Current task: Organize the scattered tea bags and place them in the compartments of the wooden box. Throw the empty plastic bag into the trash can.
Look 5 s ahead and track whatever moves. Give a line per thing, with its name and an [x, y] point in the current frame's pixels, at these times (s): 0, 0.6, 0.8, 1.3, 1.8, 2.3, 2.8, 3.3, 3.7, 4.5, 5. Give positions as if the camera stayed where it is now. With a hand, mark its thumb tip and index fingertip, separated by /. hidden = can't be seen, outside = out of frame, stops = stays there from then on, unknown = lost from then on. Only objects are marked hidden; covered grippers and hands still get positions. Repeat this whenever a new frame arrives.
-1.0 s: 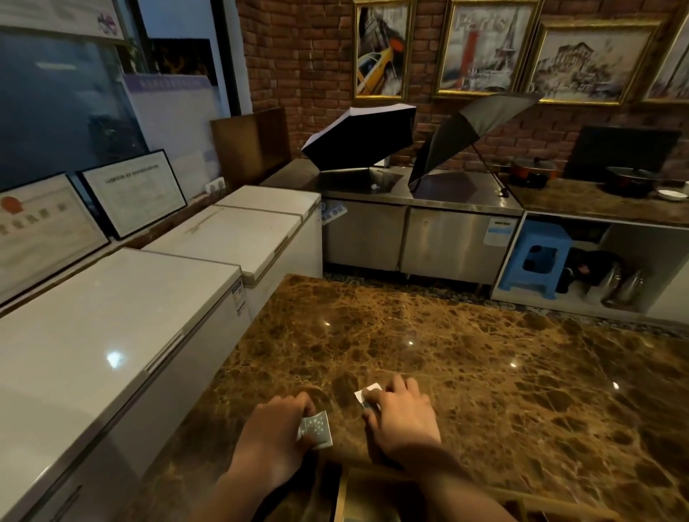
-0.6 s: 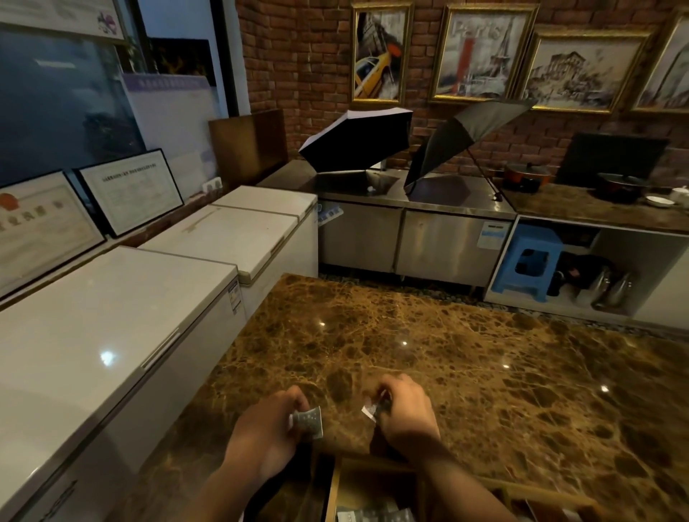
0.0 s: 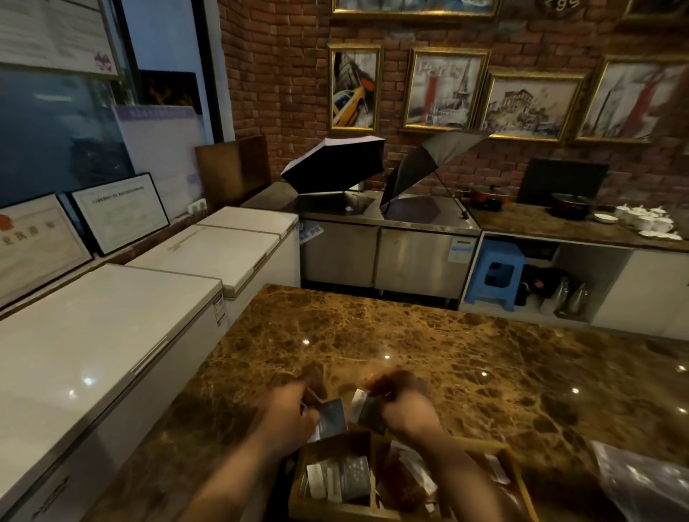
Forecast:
grey-green tea bag sachet: [328, 420] [328, 466] [320, 466] hidden hidden hidden hidden hidden hidden hidden hidden
grey-green tea bag sachet with white edge: [366, 409] [356, 460] [349, 464] [334, 475] [348, 477] hidden hidden hidden hidden hidden hidden
clear empty plastic bag: [649, 487] [649, 487] [649, 487] [649, 487] [649, 487] [649, 487] [649, 487] [685, 510] [663, 512] outside outside
left hand: [315, 410]/[324, 395] [323, 454]/[334, 438] [327, 474]/[333, 439] [311, 430]/[319, 406] [337, 407]/[333, 376] [469, 428]/[442, 375] outside/[626, 422] outside/[682, 468] outside/[671, 491] outside outside
right hand: [379, 401]/[367, 391] [372, 434]/[359, 428] [363, 439]/[348, 433] [350, 448]/[337, 430] [382, 420]/[388, 392] [523, 456]/[534, 418] outside outside outside outside outside

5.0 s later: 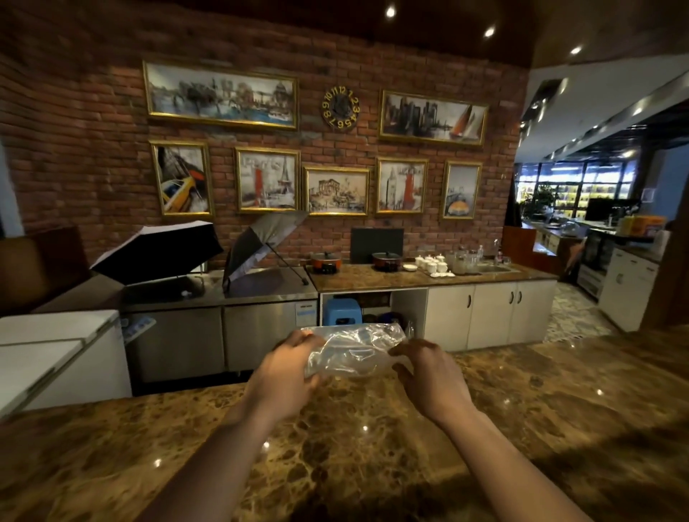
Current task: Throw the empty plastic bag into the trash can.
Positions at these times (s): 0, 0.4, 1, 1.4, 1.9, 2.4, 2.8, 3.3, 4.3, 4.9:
clear empty plastic bag: [354, 350] [343, 318] [289, 330] [112, 377] outside hidden hidden hidden hidden hidden
left hand: [325, 370]/[329, 335] [310, 344]/[307, 308] [252, 362]/[249, 321] [27, 430]/[23, 370] unknown
right hand: [396, 364]/[387, 348] [383, 331]/[375, 316] [333, 341]/[325, 321] [164, 379]/[153, 359] outside unknown

